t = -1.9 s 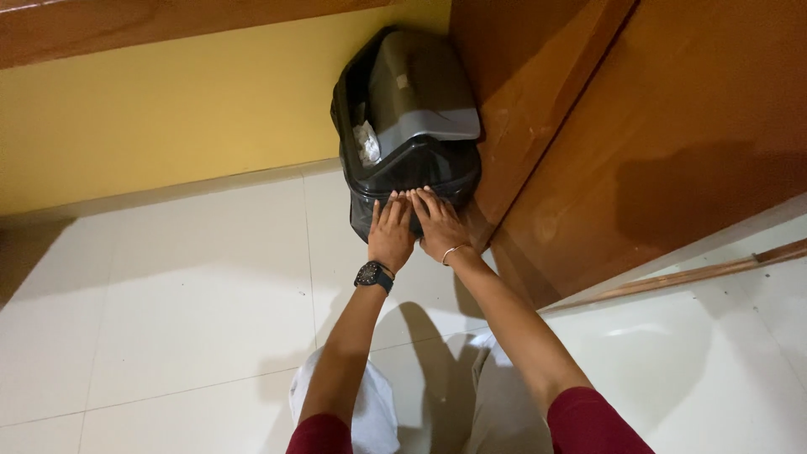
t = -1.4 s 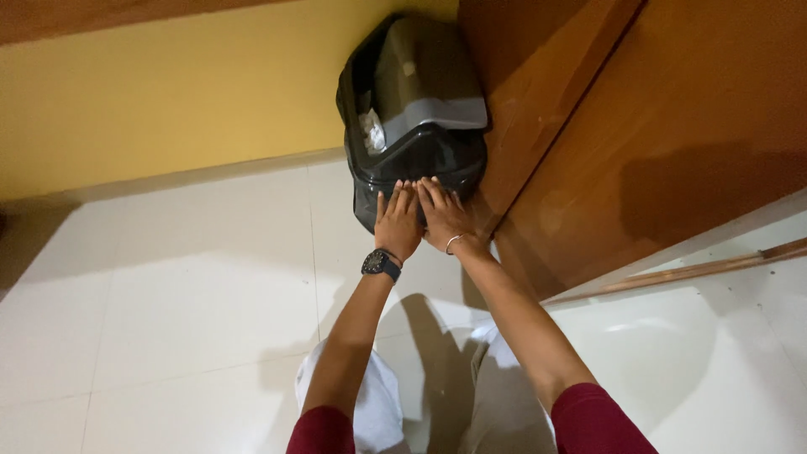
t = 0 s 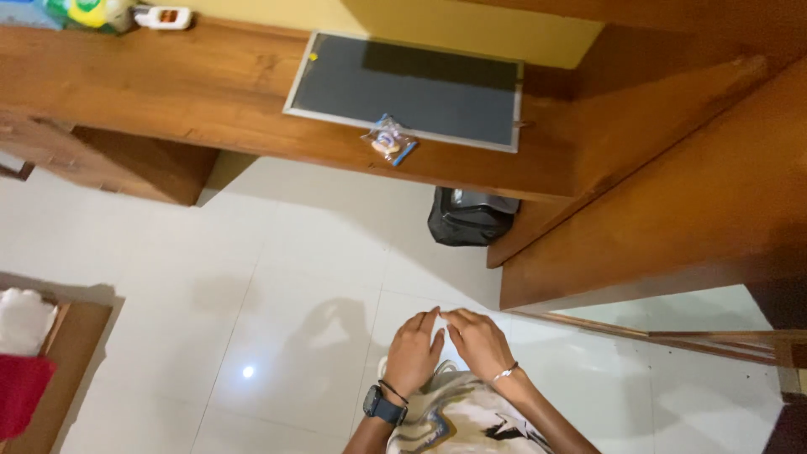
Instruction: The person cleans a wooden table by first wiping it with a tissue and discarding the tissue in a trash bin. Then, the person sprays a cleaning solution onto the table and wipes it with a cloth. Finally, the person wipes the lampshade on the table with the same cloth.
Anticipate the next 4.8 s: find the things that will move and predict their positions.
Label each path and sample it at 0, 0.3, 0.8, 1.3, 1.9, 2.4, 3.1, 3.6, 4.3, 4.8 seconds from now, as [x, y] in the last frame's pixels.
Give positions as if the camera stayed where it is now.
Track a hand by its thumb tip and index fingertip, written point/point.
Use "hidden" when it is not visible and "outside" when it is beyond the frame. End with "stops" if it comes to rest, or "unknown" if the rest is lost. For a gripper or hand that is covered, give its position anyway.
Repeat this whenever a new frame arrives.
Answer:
left hand: [440, 335]/[437, 308] [381, 354]/[385, 345] [233, 316]/[229, 321] [109, 314]/[103, 323] outside outside outside outside outside outside
right hand: [453, 329]/[445, 316] [387, 322]/[381, 309] [272, 326]/[268, 315] [89, 293]/[76, 286] outside outside outside outside outside outside

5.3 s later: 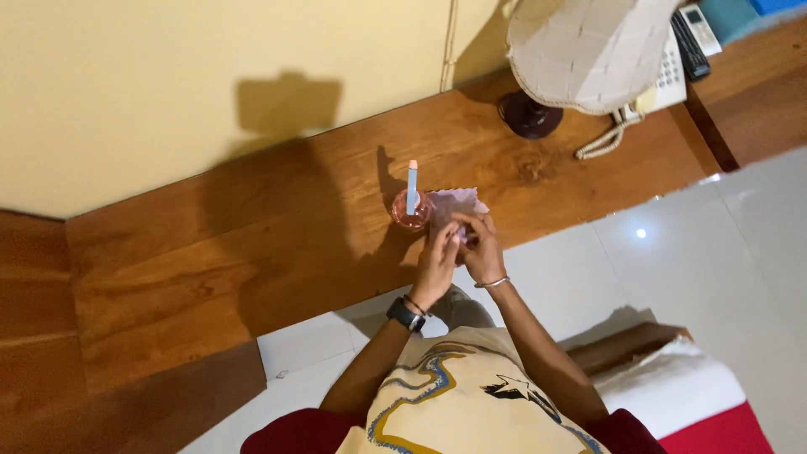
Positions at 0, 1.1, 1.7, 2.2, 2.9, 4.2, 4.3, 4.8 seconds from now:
pink cleaning cloth: [455, 214] [526, 213] [509, 225] [505, 238] [449, 211] [483, 201] [470, 189] [399, 205]
pink spray bottle with grey nozzle: [411, 203] [411, 203] [411, 203] [410, 207] [393, 245] [364, 246] [350, 248] [349, 259]
left hand: [457, 240]/[455, 224] [534, 215]/[527, 195] [563, 281]/[571, 258] [420, 222]/[391, 181] [395, 224]/[392, 212] [360, 227]/[357, 215] [345, 225]/[342, 214] [338, 232]/[332, 220]
right hand: [452, 243]/[452, 215] [549, 210]/[543, 182] [518, 216]/[508, 211] [526, 231]/[509, 221] [425, 208]/[423, 188] [450, 194]/[460, 172] [437, 182]/[449, 161] [371, 218]/[367, 196]

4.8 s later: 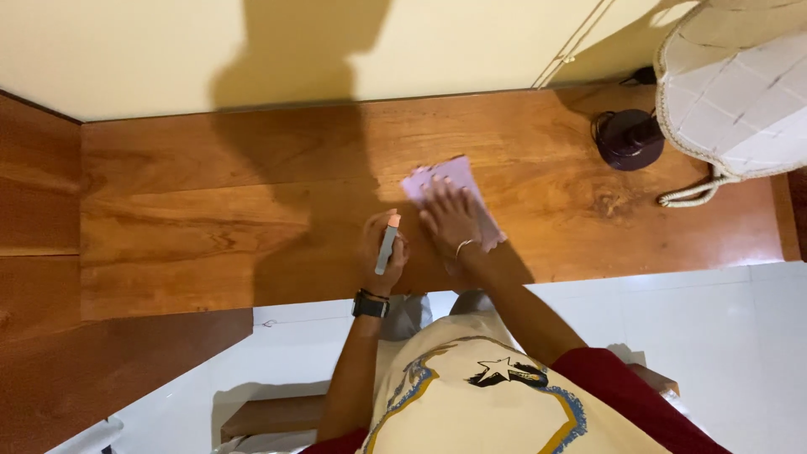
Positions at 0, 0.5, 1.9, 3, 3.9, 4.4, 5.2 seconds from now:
pink cleaning cloth: [453, 208] [487, 221] [449, 170] [515, 197] [533, 228] [573, 175] [600, 236]
pink spray bottle with grey nozzle: [388, 252] [407, 242] [415, 205] [413, 194] [485, 198] [522, 186] [496, 223]
left hand: [400, 232]/[397, 218] [428, 218]/[421, 223] [434, 189]/[429, 189] [429, 180]/[420, 182] [495, 186]/[500, 176] [531, 173]/[526, 180] [505, 213]/[518, 197]
right hand: [421, 215]/[423, 189] [455, 231]/[447, 205] [427, 172]/[416, 148] [489, 185]/[503, 160] [502, 226]/[507, 198] [542, 172]/[548, 144] [581, 216]/[604, 202]

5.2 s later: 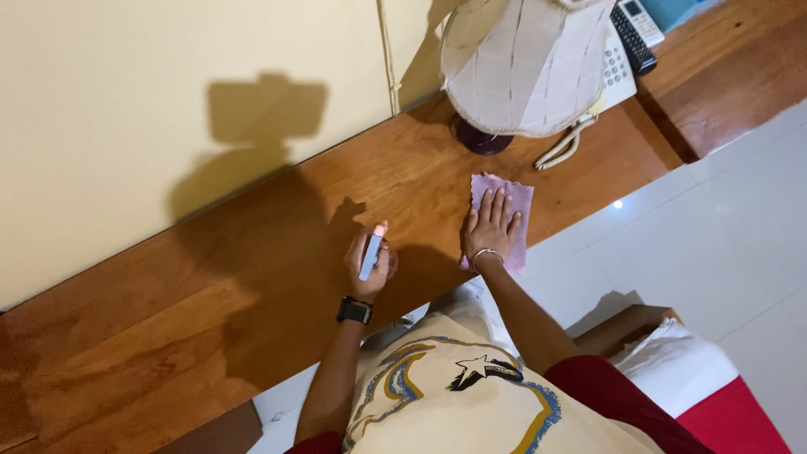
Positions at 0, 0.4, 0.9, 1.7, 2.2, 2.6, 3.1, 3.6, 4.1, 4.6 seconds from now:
pink cleaning cloth: [497, 222] [443, 250] [418, 264] [416, 261] [366, 273] [302, 267] [280, 300] [304, 288] [297, 256] [315, 268]
pink spray bottle with grey nozzle: [376, 259] [339, 301] [331, 302] [316, 328] [217, 349] [183, 350] [188, 334] [193, 352] [224, 342] [244, 322]
left hand: [386, 244]/[387, 227] [343, 281]/[343, 263] [329, 278]/[333, 275] [318, 298]/[315, 295] [226, 329]/[225, 314] [186, 331]/[185, 315] [184, 308]/[185, 305] [190, 326]/[187, 339] [226, 327]/[206, 314] [241, 309]/[233, 295]
right hand: [473, 212]/[489, 192] [414, 242]/[430, 219] [390, 268]/[394, 241] [386, 261]/[395, 235] [354, 261]/[349, 248] [288, 257]/[287, 245] [258, 327]/[246, 310] [287, 314]/[275, 296] [272, 271]/[264, 250] [291, 286]/[281, 264]

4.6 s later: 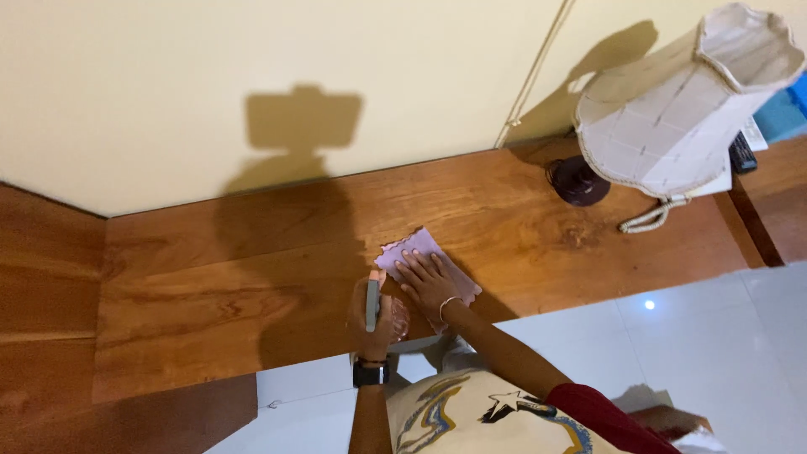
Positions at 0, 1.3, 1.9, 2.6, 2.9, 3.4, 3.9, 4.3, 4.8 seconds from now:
pink cleaning cloth: [427, 275] [421, 283] [440, 272] [501, 249] [497, 282] [475, 251] [510, 218] [484, 279] [410, 233]
pink spray bottle with grey nozzle: [383, 311] [354, 305] [414, 307] [449, 284] [450, 277] [446, 278] [428, 274] [413, 265] [322, 321]
left hand: [381, 298]/[380, 283] [365, 294]/[374, 281] [416, 292]/[426, 272] [455, 272]/[457, 250] [457, 266]/[461, 247] [457, 266]/[455, 251] [442, 267]/[433, 240] [428, 254]/[424, 239] [334, 302]/[334, 290]
right hand: [401, 287]/[395, 263] [394, 282]/[397, 259] [418, 284]/[410, 263] [477, 246]/[479, 222] [472, 282]/[472, 258] [446, 256]/[440, 234] [481, 212]/[484, 191] [455, 277]/[466, 252] [380, 223]/[396, 204]

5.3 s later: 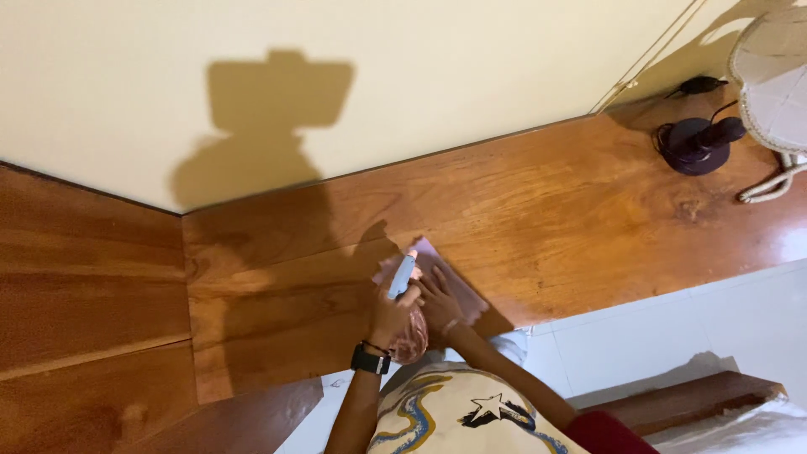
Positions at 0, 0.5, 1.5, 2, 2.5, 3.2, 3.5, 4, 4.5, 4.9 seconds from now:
pink cleaning cloth: [430, 286] [491, 260] [457, 215] [445, 275] [478, 278] [502, 187] [533, 191] [610, 207] [632, 191] [654, 201]
pink spray bottle with grey nozzle: [406, 310] [410, 312] [396, 314] [397, 302] [423, 299] [450, 261] [500, 243] [576, 230] [607, 233] [620, 226]
left hand: [418, 291]/[415, 279] [423, 292]/[422, 277] [407, 298]/[406, 280] [408, 288]/[402, 267] [441, 280]/[438, 270] [459, 246]/[462, 226] [509, 229]/[513, 211] [591, 212]/[577, 189] [619, 215]/[615, 196] [638, 212]/[636, 188]
right hand: [409, 308]/[409, 294] [485, 255]/[471, 237] [424, 219]/[425, 194] [407, 296]/[402, 275] [437, 290]/[435, 268] [470, 188]/[470, 166] [498, 191]/[503, 165] [570, 215]/[565, 192] [596, 194]/[595, 168] [621, 189]/[630, 164]

